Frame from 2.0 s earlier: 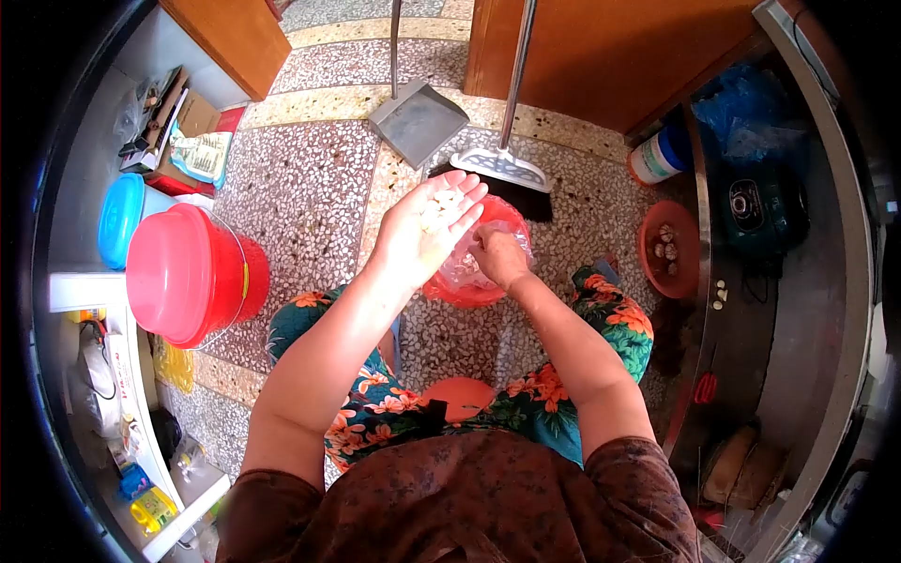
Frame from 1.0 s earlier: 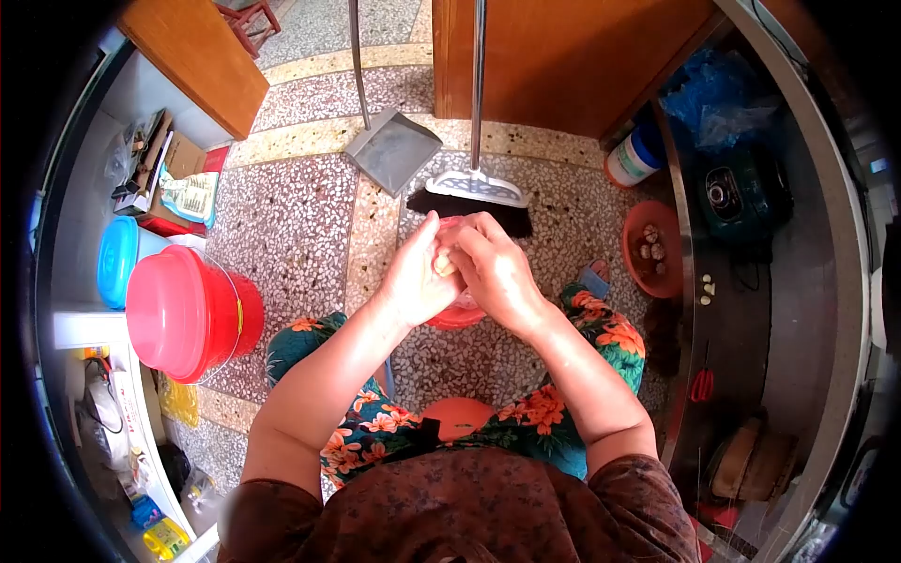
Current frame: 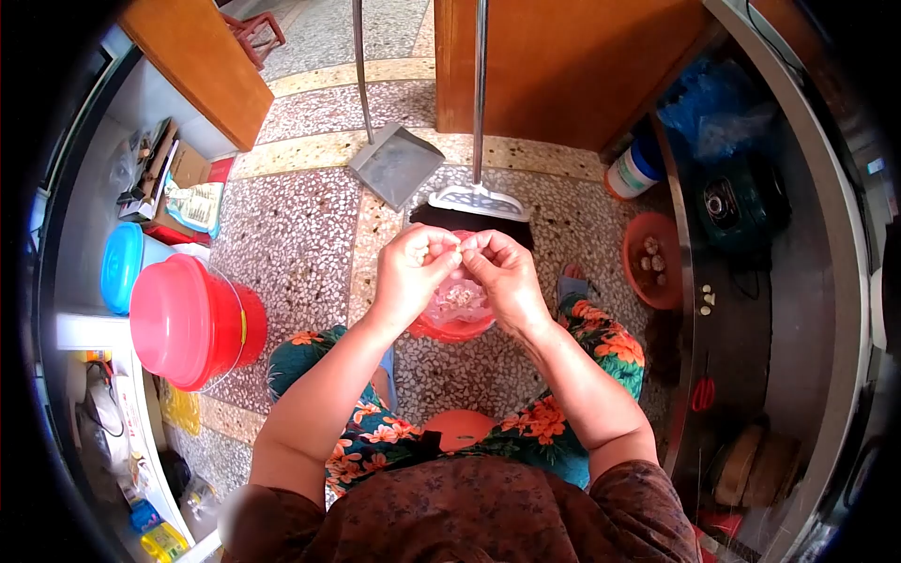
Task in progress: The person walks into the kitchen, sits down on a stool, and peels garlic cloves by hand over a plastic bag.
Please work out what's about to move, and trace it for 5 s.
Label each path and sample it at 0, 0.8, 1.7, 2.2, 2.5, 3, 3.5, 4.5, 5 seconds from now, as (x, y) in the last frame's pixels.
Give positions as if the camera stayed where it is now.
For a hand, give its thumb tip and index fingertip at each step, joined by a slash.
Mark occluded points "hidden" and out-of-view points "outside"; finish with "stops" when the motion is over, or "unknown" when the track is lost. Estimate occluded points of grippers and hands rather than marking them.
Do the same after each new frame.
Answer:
handful of garlic cloves: (429, 256) (431, 259) (412, 253) (402, 250) (404, 251) (404, 250) (401, 251) (423, 256) (424, 258)
garlic clove: (460, 246) (467, 251) (444, 244) (430, 242) (431, 242) (432, 241) (431, 239) (459, 245) (458, 248)
left hand: (459, 254)/(458, 241) (464, 258)/(467, 249) (443, 246)/(445, 241) (429, 247)/(433, 244) (428, 249)/(432, 244) (429, 247)/(433, 243) (429, 246)/(433, 243) (451, 250)/(460, 239) (455, 254)/(458, 244)
right hand: (463, 250)/(463, 249) (474, 246)/(468, 254) (457, 272)/(460, 269) (459, 280)/(456, 277) (458, 282)/(459, 279) (455, 280)/(456, 276) (456, 279)/(460, 275) (458, 256)/(462, 254) (470, 251)/(473, 253)

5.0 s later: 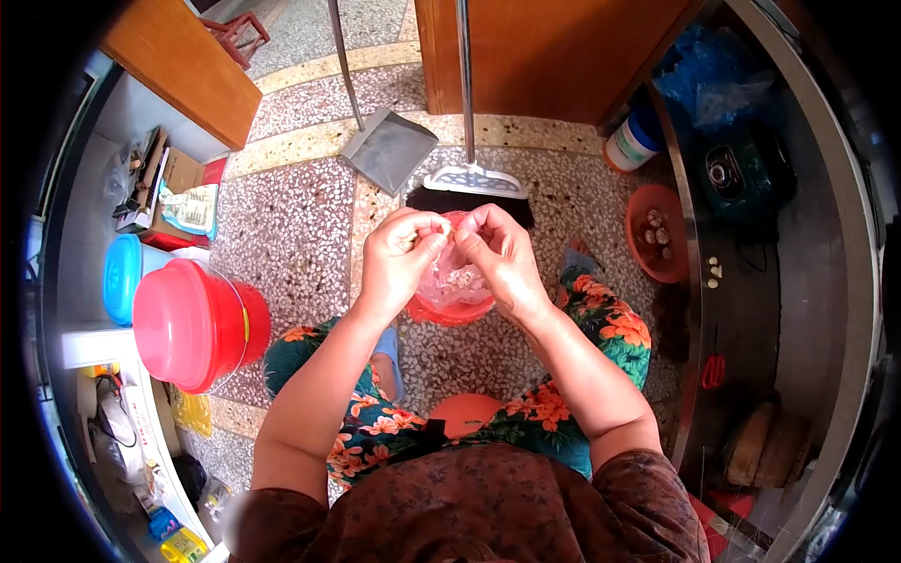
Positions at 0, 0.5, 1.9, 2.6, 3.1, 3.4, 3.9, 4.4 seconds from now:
garlic clove: (445, 229) (451, 233) (409, 217) (409, 221) (418, 222) (416, 221) (412, 222) hidden
left hand: (443, 235)/(444, 225) (448, 243)/(449, 229) (404, 223)/(411, 216) (403, 230)/(411, 223) stops
right hand: (457, 232)/(461, 233) (461, 229)/(457, 239) (455, 264)/(453, 262) (458, 266)/(454, 260) (464, 270)/(454, 264) (459, 269)/(460, 264) stops

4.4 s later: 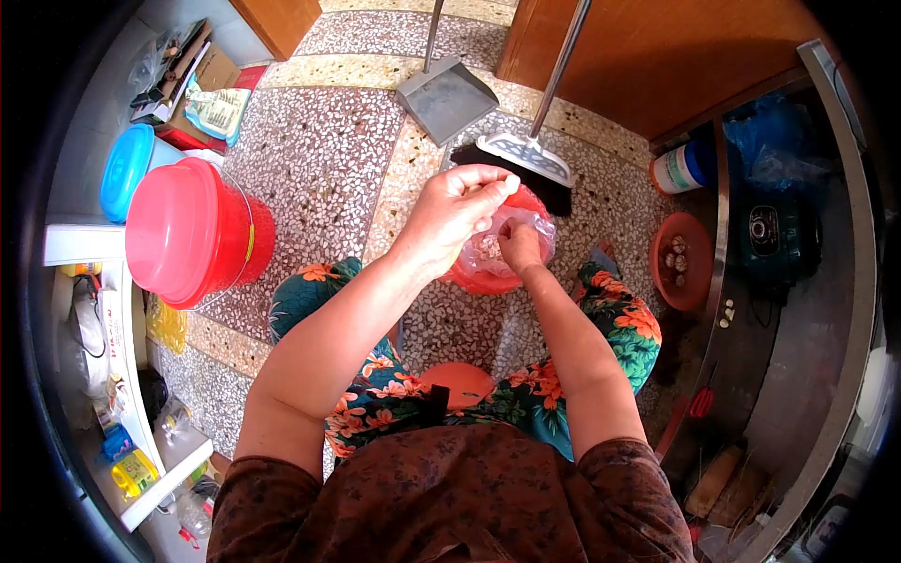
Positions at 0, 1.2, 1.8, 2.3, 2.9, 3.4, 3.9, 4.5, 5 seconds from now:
garlic clove: hidden (514, 181) (534, 195) (558, 209) stops
right hand: (501, 237)/(504, 233) (503, 233)/(502, 229) (555, 207)/(554, 212) (563, 213)/(564, 219) (568, 209)/(557, 215) (565, 210)/(558, 213) (558, 213)/(557, 217) stops

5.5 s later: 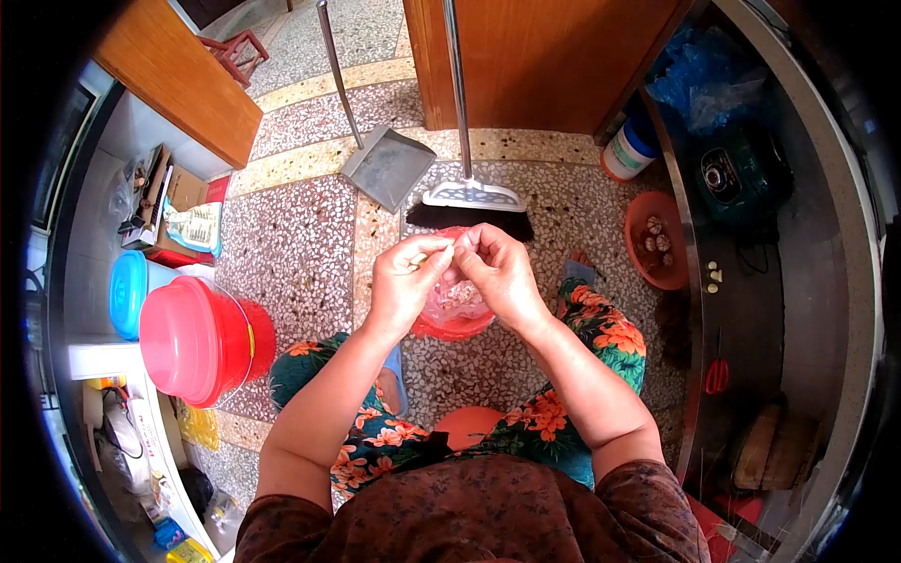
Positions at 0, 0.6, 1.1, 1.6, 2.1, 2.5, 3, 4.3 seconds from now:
handful of garlic cloves: (418, 262) (421, 261) hidden hidden hidden hidden hidden (399, 258)
garlic clove: (453, 245) (450, 249) (444, 245) (427, 242) (409, 239) (394, 239) (393, 240) (432, 244)
left hand: (447, 254)/(450, 246) (449, 250)/(452, 240) (431, 243)/(441, 240) (419, 239)/(429, 237) (400, 240)/(413, 236) (383, 240)/(398, 234) (383, 243)/(398, 236) (433, 246)/(435, 234)
right hand: (457, 248)/(457, 256) (457, 247)/(457, 253) (455, 240)/(454, 253) (464, 231)/(462, 240) (457, 278)/(458, 276) (456, 282)/(457, 281) (452, 288)/(454, 282) (438, 248)/(444, 247)

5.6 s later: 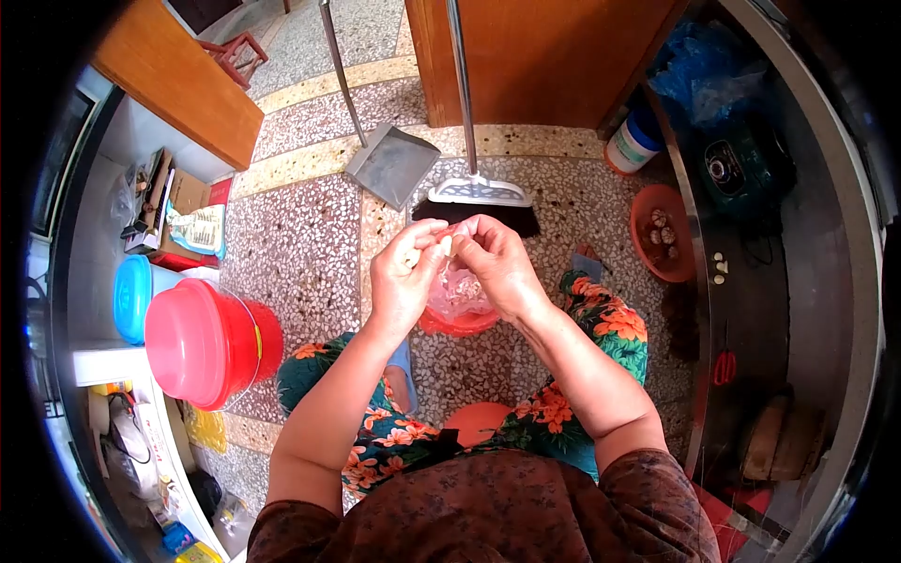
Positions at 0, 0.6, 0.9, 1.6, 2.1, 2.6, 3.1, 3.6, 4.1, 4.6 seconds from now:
handful of garlic cloves: (411, 258) (413, 259) (410, 257) (404, 250) (418, 263) (412, 268) (392, 276) (395, 274) hidden hidden
garlic clove: (445, 245) (440, 240) (441, 243) (431, 235) (431, 243) (424, 248) (405, 252) (406, 249) (443, 259) (446, 263)
left hand: (444, 246)/(445, 229) (445, 246)/(442, 228) (439, 247)/(439, 235) (430, 238)/(430, 230) (424, 242)/(434, 234) (420, 245)/(432, 234) (399, 249)/(409, 241) (402, 247)/(410, 239) (438, 250)/(447, 251) (438, 255)/(450, 251)
right hand: (454, 234)/(453, 242) (451, 239)/(451, 243) (452, 236)/(453, 243) (453, 233)/(455, 231) (451, 239)/(453, 239) (468, 234)/(471, 232) (471, 268)/(467, 266) (450, 245)/(455, 249) (439, 270)/(463, 263) (453, 256)/(468, 256)

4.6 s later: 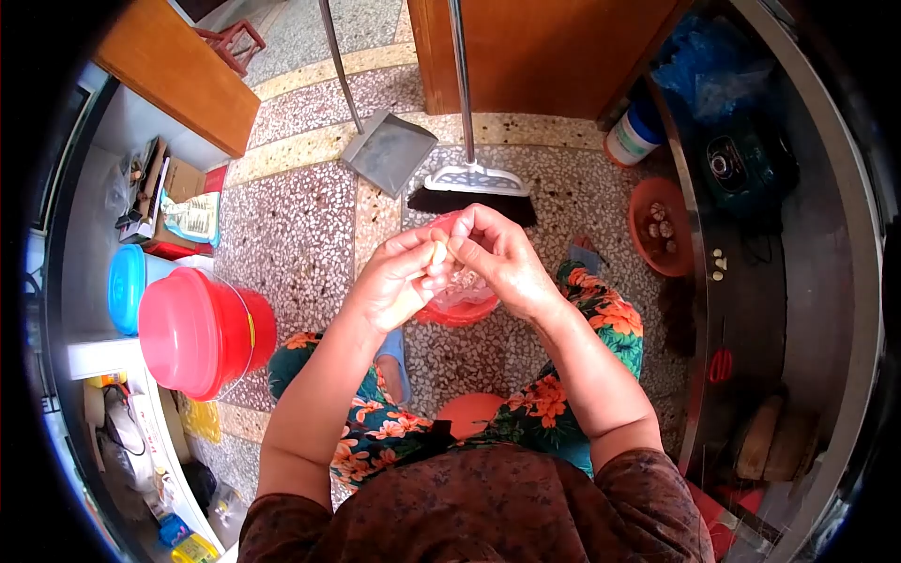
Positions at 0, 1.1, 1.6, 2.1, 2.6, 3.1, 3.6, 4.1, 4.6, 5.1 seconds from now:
handful of garlic cloves: hidden hidden hidden (410, 246) (416, 251) (431, 247) (416, 232) (421, 242) stops
garlic clove: (439, 252) (436, 250) (438, 248) (421, 230) (432, 225) hidden hidden hidden hidden hidden
garlic clove: hidden hidden hidden hidden hidden hidden (465, 227) (458, 235) (445, 232) (448, 238)
left hand: (431, 244)/(444, 240) (425, 241)/(440, 239) (426, 239)/(441, 234) (411, 223)/(415, 214) (409, 212)/(425, 216) (394, 203)/(437, 215) (432, 221)/(433, 217) (451, 237)/(448, 233) (439, 231)/(439, 228) (450, 242)/(448, 230)
right hand: (446, 245)/(462, 246) (440, 249)/(458, 247) (443, 241)/(456, 241) (457, 237)/(464, 239) (435, 263)/(435, 240) (435, 257)/(444, 240) (467, 225)/(471, 223) (458, 238)/(460, 235) (465, 226)/(461, 225) (471, 232)/(467, 232)

